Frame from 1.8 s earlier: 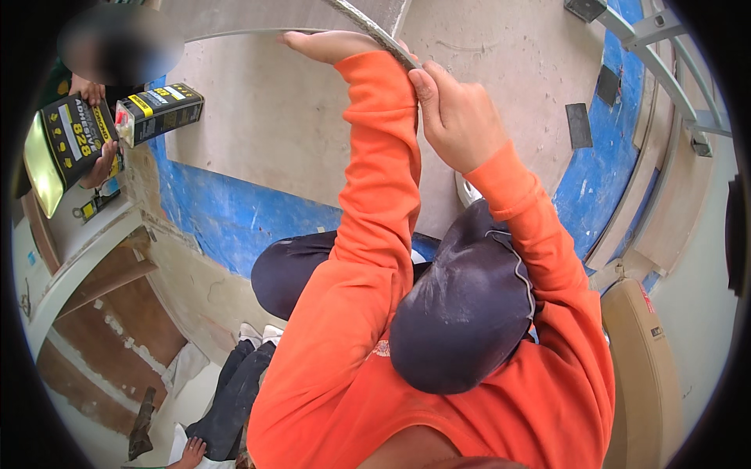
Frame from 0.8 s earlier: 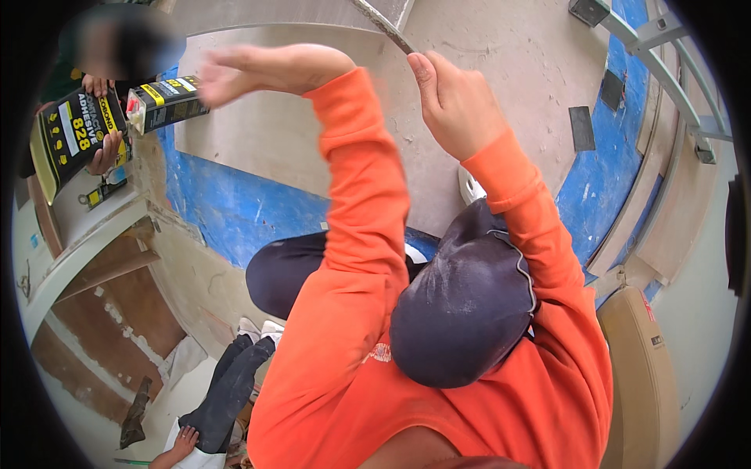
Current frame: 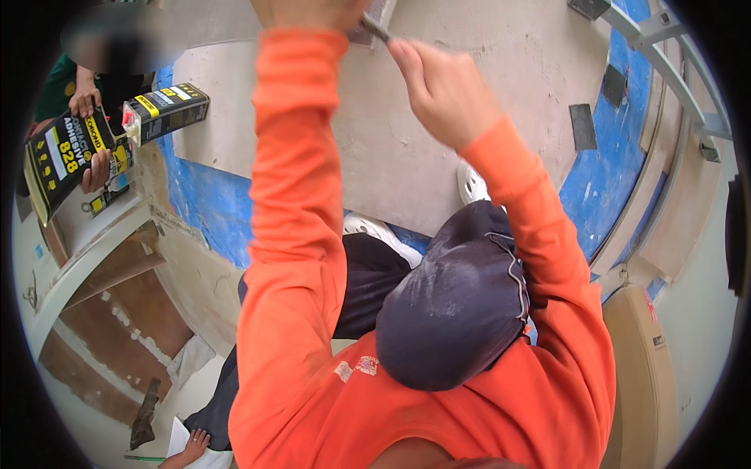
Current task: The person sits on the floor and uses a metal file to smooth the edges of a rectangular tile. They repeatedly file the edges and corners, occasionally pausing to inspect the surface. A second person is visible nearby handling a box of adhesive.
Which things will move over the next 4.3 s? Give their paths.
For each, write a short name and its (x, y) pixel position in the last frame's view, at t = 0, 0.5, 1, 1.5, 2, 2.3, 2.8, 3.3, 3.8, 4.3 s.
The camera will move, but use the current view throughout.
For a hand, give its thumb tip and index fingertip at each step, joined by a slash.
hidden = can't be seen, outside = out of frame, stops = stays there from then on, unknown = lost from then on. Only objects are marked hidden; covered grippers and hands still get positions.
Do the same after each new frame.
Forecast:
metal file with black and yellow handle: (373, 28) (370, 36) (375, 44) (366, 57) (374, 69) (364, 56) (369, 71) (368, 46) (374, 8) hidden
right hand: (396, 52)/(411, 74) (393, 62)/(409, 80) (397, 58)/(408, 76) (389, 66)/(398, 81) (387, 70)/(395, 84) (383, 63)/(398, 80) (382, 66)/(396, 79) (397, 63)/(413, 82) (400, 28)/(418, 48) outside

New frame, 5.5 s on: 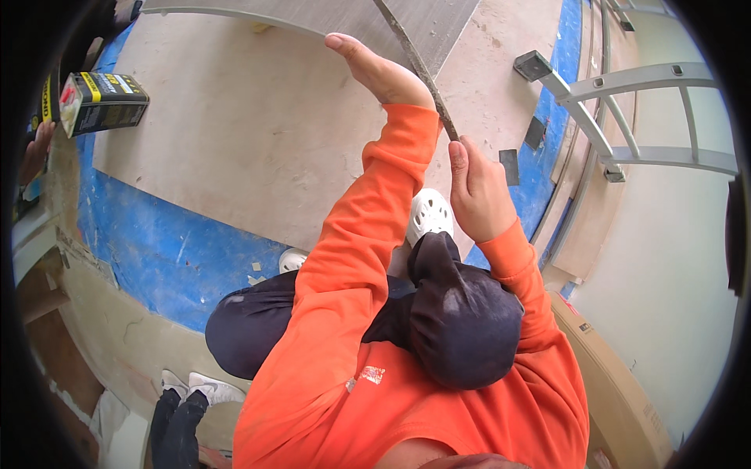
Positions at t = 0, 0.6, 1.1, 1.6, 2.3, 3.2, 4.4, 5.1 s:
metal file with black and yellow handle: (425, 75) (425, 72) (428, 61) (439, 77) (438, 96) (436, 107) (445, 105) (459, 102)
right hand: (451, 148)/(455, 160) (441, 126)/(445, 140) (440, 112)/(438, 128) (453, 127)/(450, 152) (446, 134)/(451, 152) (446, 151)/(455, 164) (451, 139)/(453, 153) (463, 152)/(458, 163)

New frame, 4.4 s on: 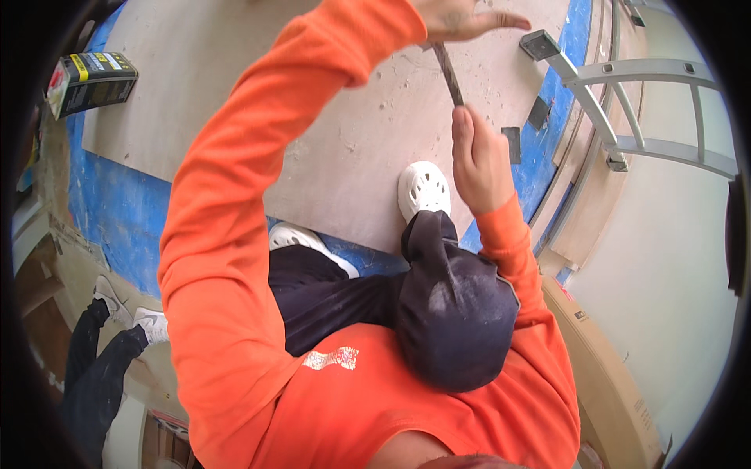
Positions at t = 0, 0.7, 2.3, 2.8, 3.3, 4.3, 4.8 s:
metal file with black and yellow handle: (447, 70) (463, 68) (449, 52) (458, 47) (442, 30) (433, 35) (437, 28)
left hand: (521, 17)/outside outside outside unknown
right hand: (454, 106)/(454, 122) (466, 121)/(459, 133) (450, 86)/(436, 97) (455, 77)/(445, 83) (447, 55)/(451, 79) (442, 62)/(450, 79) (440, 47)/(451, 68)

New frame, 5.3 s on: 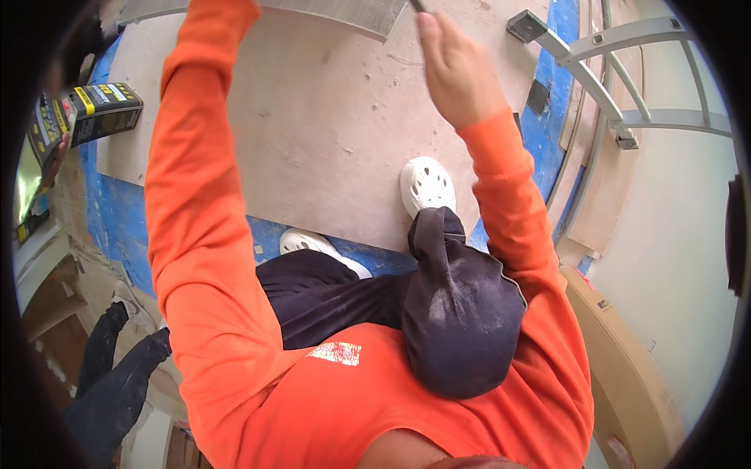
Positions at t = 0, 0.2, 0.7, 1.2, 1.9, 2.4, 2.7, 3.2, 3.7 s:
metal file with black and yellow handle: (417, 6) (491, 28) (458, 32) (449, 32) (434, 24) (442, 31) (448, 36) (450, 38) (417, 38)
right hand: (422, 20)/(430, 38) (493, 68)/(477, 92) (464, 76)/(456, 99) (462, 81)/(457, 96) (452, 74)/(448, 87) (459, 87)/(452, 101) (462, 94)/(456, 108) (463, 95)/(456, 105) (447, 95)/(440, 106)

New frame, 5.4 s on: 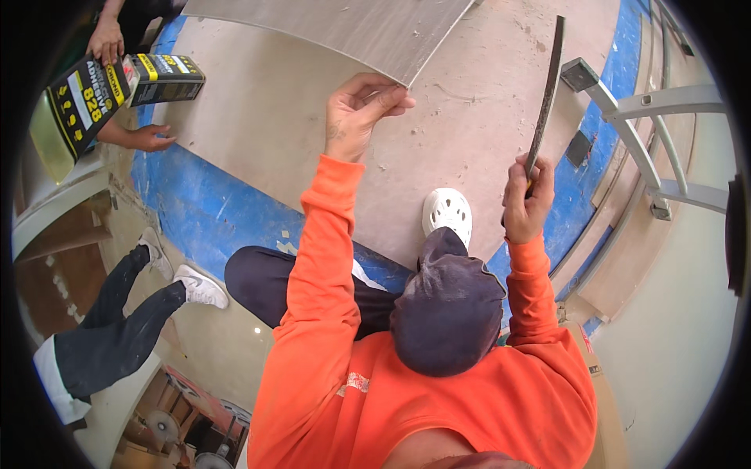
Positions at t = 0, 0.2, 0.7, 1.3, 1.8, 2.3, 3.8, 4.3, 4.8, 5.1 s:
metal file with black and yellow handle: (543, 117) (460, 112) (429, 95) (412, 102) (429, 109) (416, 121) (474, 127) (472, 89) (480, 121) (480, 120)
left hand: (397, 94)/(393, 82) (369, 77)/(380, 64) (304, 86)/(352, 38) (280, 97)/(316, 40) (300, 104)/(338, 44) (296, 109)/(314, 69) (414, 98)/(410, 94) (389, 97)/(392, 87) (386, 96)/(386, 90) (390, 89)/(394, 85)
right hand: (515, 161)/(515, 155) (492, 157)/(493, 145) (488, 124)/(505, 125) (469, 122)/(486, 119) (494, 138)/(511, 134) (472, 140)/(491, 133) (488, 156)/(489, 150) (483, 119)/(486, 110) (480, 144)/(484, 137) (485, 146)/(489, 143)

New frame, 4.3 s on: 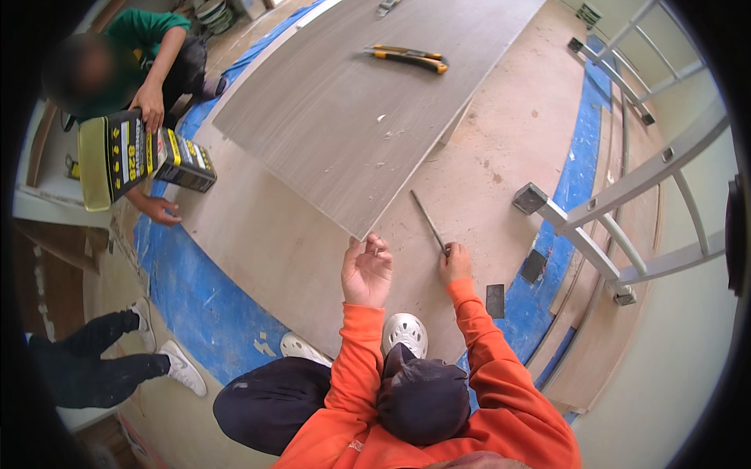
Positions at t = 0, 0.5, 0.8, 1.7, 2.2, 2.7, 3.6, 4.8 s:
metal file with black and yellow handle: (433, 229) (439, 258) stops
yellow and black utility knife: (407, 57) (407, 57) (407, 57) (407, 57) (425, 60) (407, 271) (390, 251) (394, 248)
left hand: (354, 244)/(357, 235) (353, 242)/(353, 236) (355, 237)/(359, 233) (334, 252)/(344, 254) (313, 230)/(346, 197) (311, 187)/(317, 167) (335, 168)/(321, 157) (330, 161)/(303, 148)
right hand: (444, 254)/(446, 246) (439, 277)/(444, 270) (444, 278)/(448, 276) (443, 88)/(447, 75) (424, 78)/(426, 58) (419, 284)/(418, 274) (407, 262)/(404, 256) (410, 257)/(409, 257)

